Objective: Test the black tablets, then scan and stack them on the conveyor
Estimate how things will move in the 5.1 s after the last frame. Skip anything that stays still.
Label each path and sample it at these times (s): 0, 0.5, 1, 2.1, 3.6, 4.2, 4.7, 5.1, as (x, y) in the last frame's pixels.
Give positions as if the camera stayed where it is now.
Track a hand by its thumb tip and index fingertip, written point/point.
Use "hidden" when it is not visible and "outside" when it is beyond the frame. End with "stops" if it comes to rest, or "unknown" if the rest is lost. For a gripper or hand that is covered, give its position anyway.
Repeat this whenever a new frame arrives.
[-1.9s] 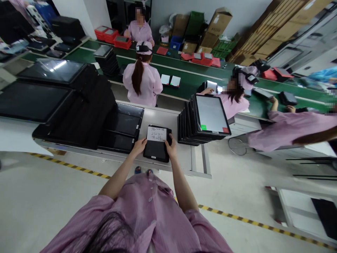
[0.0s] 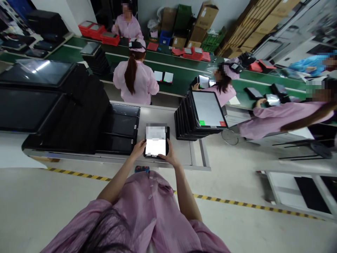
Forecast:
right hand: (158, 153)/(167, 139) (159, 150)/(167, 140) (161, 149)/(168, 140) (167, 147)/(168, 140) (167, 146)/(164, 143) (163, 143)/(162, 138) stops

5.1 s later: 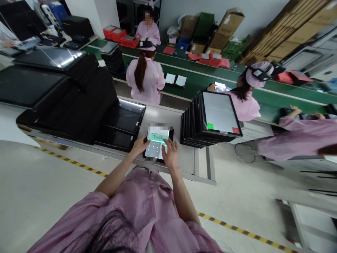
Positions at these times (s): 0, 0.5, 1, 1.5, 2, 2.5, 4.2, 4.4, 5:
left hand: (150, 140)/(148, 139) (148, 138)/(148, 140) (148, 138)/(148, 140) (147, 137)/(148, 139) (148, 128)/(150, 132) (149, 128)/(150, 133) stops
right hand: (162, 146)/(161, 139) (163, 143)/(162, 139) (168, 143)/(168, 137) (174, 144)/(174, 141) stops

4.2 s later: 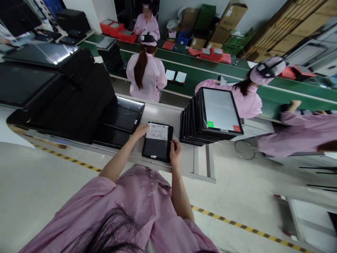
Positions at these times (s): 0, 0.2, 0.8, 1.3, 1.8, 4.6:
black tablet with white handwritten note: (158, 142) (158, 142) (158, 142) (158, 142) (158, 142) (232, 105)
left hand: (149, 126)/(149, 131) (149, 125)/(149, 132) (149, 124)/(150, 131) (148, 125)/(149, 131) (148, 125)/(149, 132) (216, 82)/(208, 100)

